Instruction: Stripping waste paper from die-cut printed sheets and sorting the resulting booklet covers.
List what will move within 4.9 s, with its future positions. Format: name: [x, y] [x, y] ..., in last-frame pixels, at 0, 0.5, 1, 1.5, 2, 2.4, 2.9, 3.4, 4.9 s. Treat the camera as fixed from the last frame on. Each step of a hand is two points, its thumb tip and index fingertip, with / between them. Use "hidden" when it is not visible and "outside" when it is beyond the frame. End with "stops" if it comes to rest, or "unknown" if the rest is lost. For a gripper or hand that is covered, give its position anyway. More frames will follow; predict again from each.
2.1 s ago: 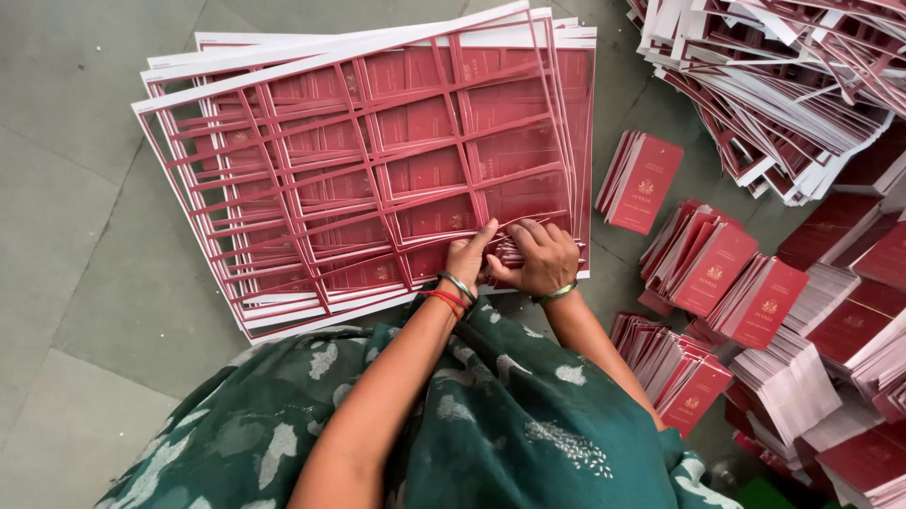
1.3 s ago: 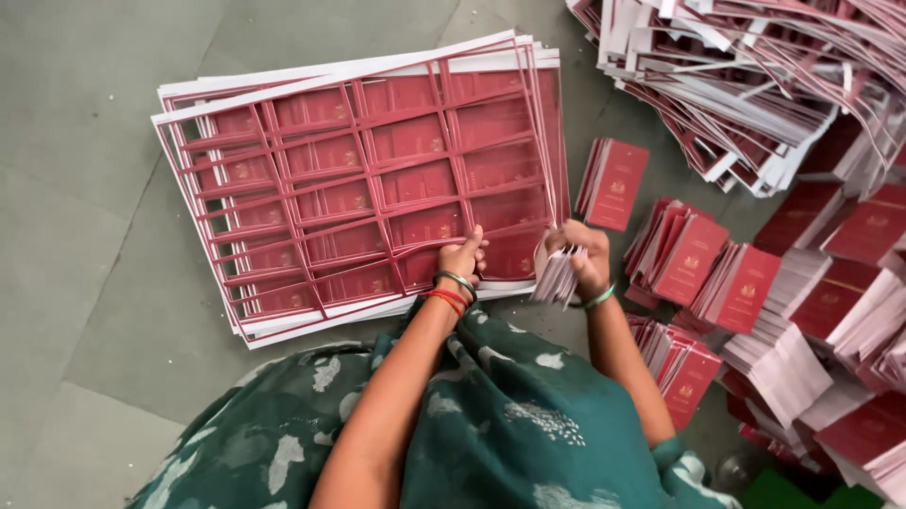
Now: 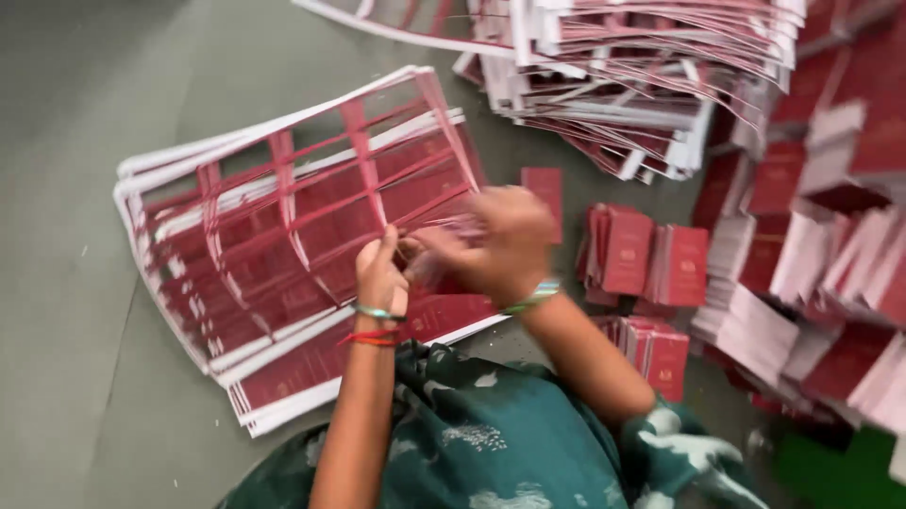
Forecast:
bundle of red booklet covers: [450, 240] [396, 265] [623, 263] [696, 389] [650, 374] [658, 372] [692, 365] [638, 466] hidden
thick bunch of waste paper grids: [300, 219] [331, 222] [301, 187] [253, 153] [283, 124] [240, 185] [234, 179] [179, 198] outside
left hand: [387, 227]/[404, 235] [405, 251]/[410, 238] [352, 199]/[359, 213] [222, 190]/[215, 210] [298, 152]/[286, 177] [313, 167]/[305, 178] [298, 153]/[301, 161] [286, 161]/[287, 167] outside
right hand: [417, 234]/[467, 226] [347, 309]/[400, 249] [660, 280]/[639, 241] [744, 354]/[711, 369] [698, 340]/[688, 361] [687, 334]/[690, 356] [656, 364]/[751, 339] [602, 217]/[708, 25] outside

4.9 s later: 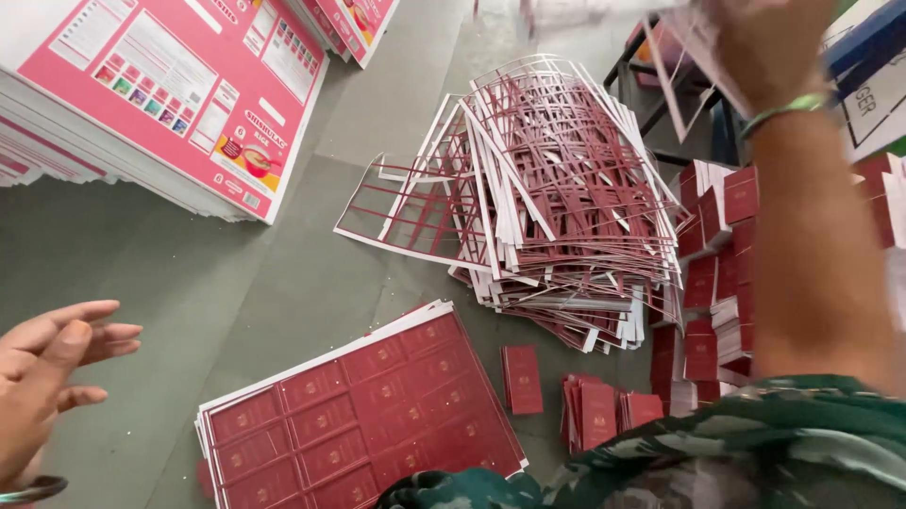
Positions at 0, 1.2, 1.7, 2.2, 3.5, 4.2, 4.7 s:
thick bunch of waste paper grids: [651, 21] [467, 187] stops
stack of red die-cut sheets: [361, 424] [361, 424] [361, 424] [361, 424] [375, 377] [366, 377] [366, 376]
left hand: [79, 322]/[107, 314] outside unknown

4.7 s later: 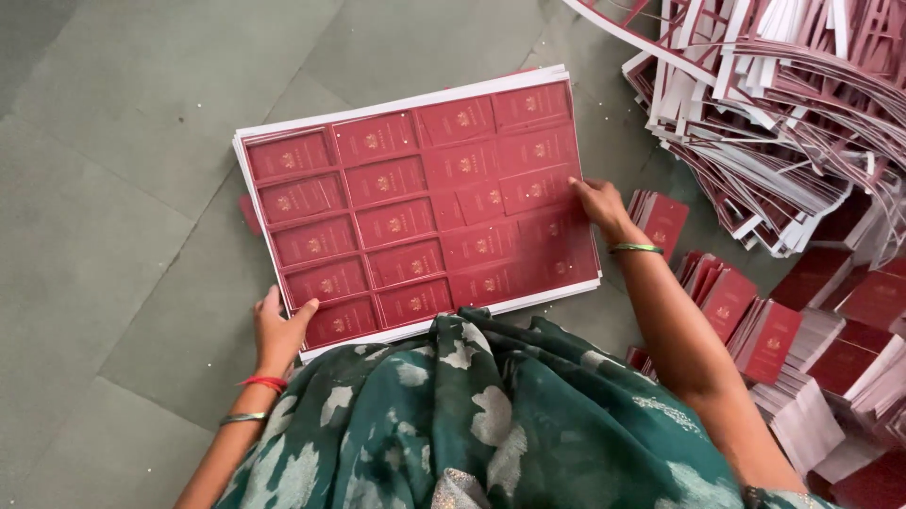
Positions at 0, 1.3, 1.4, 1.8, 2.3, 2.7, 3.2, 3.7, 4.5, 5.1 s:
stack of red die-cut sheets: [428, 215] [415, 205] [412, 206] [403, 209] stops
left hand: [316, 304]/[280, 281] [422, 327]/[428, 299] [408, 327]/[414, 299] [393, 334]/[404, 309] [402, 342]/[419, 313] [401, 340]/[418, 312] [300, 268]/[276, 243] [264, 217]/[259, 203] [276, 181]/[260, 162] [270, 175]/[247, 159]
right hand: [570, 180]/[576, 187] [533, 91]/[525, 82] [530, 94]/[515, 72] [490, 90]/[473, 78] [450, 99]/[445, 96] [435, 101]/[459, 101] [363, 177]/[359, 151] [332, 210]/[321, 166] [322, 210]/[320, 164] [314, 214]/[313, 165]

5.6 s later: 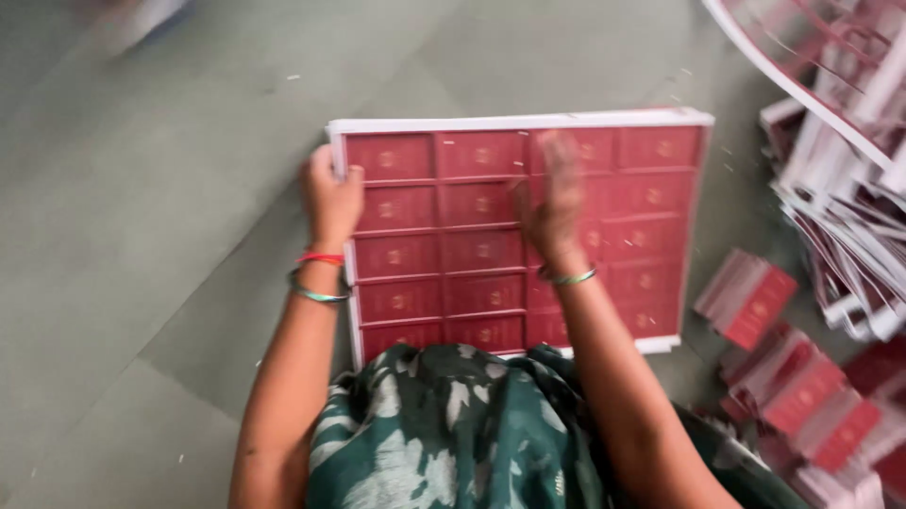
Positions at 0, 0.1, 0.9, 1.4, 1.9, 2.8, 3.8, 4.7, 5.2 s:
stack of red die-cut sheets: [521, 238] [516, 246] [514, 246] [519, 240] [512, 242] [488, 229] stops
left hand: [353, 169]/[343, 155] [350, 168]/[340, 159] [362, 151]/[340, 146] [364, 163]/[345, 156] [343, 162]/[316, 145] [323, 172]/[297, 164] [405, 349]/[414, 311] [430, 363]/[388, 306] [361, 320]/[305, 298]
right hand: [522, 179]/[549, 143] [625, 159]/[669, 140] [667, 157]/[685, 171] [675, 146]/[676, 163] [676, 141]/[673, 166] [669, 120]/[652, 141] [386, 120]/[394, 90] [393, 157]/[400, 104] [507, 118]/[541, 84]

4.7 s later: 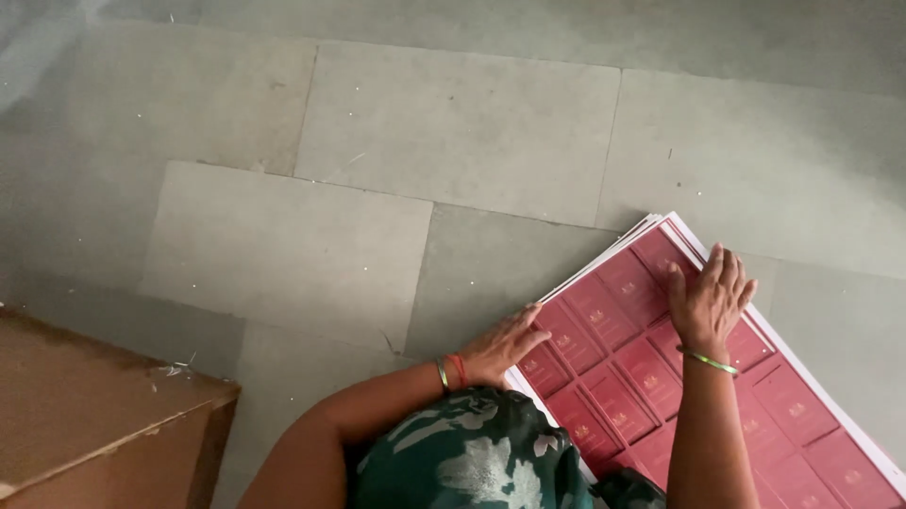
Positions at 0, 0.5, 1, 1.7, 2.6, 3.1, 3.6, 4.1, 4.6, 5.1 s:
thin bunch of waste paper grids: hidden hidden hidden hidden hidden hidden hidden hidden [736, 394] [772, 412]
left hand: [519, 400]/[552, 337] [519, 321]/[513, 270] [510, 300]/[510, 267] [522, 300]/[518, 263] [515, 291]/[519, 273] [627, 210]/[612, 201] [649, 216]/[641, 208] [637, 220]/[630, 216] [696, 272]/[688, 272] [719, 313]/[716, 310]
right hand: [669, 271]/[713, 251] [760, 339]/[812, 352] [800, 489]/[761, 497] [757, 464]/[759, 496] [751, 456]/[764, 491] [749, 463]/[775, 502] [749, 472]/[772, 505] [746, 471]/[770, 506] [791, 472]/outside [681, 395]/[722, 386]

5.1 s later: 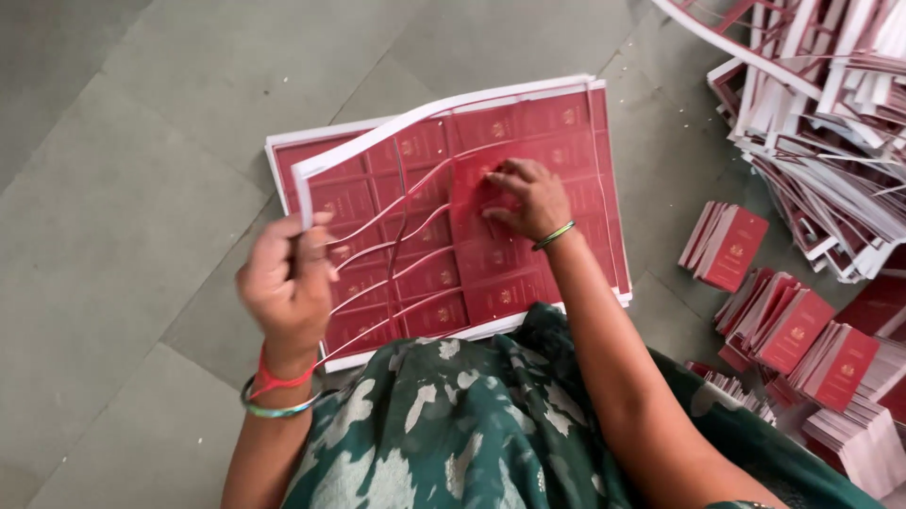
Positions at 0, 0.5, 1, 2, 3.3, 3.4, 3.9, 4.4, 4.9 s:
thin bunch of waste paper grids: [446, 219] [467, 221] [461, 211] [473, 224] [434, 225] [437, 218] [436, 208] [446, 202] [455, 210]
left hand: [311, 232]/[317, 225] [413, 285]/[407, 274] [351, 233]/[347, 215] [360, 294]/[351, 296] [222, 251]/[220, 251] [236, 242]/[228, 241] [243, 194]/[242, 194] [270, 181]/[266, 175] [298, 205]/[255, 187]
right hand: [486, 216]/[493, 177] [469, 226]/[483, 175] [501, 222]/[542, 161] [557, 178]/[610, 137] [583, 165]/[594, 157] [581, 166]/[598, 148] [580, 179]/[606, 157] [496, 266]/[487, 234] [491, 266]/[471, 228]

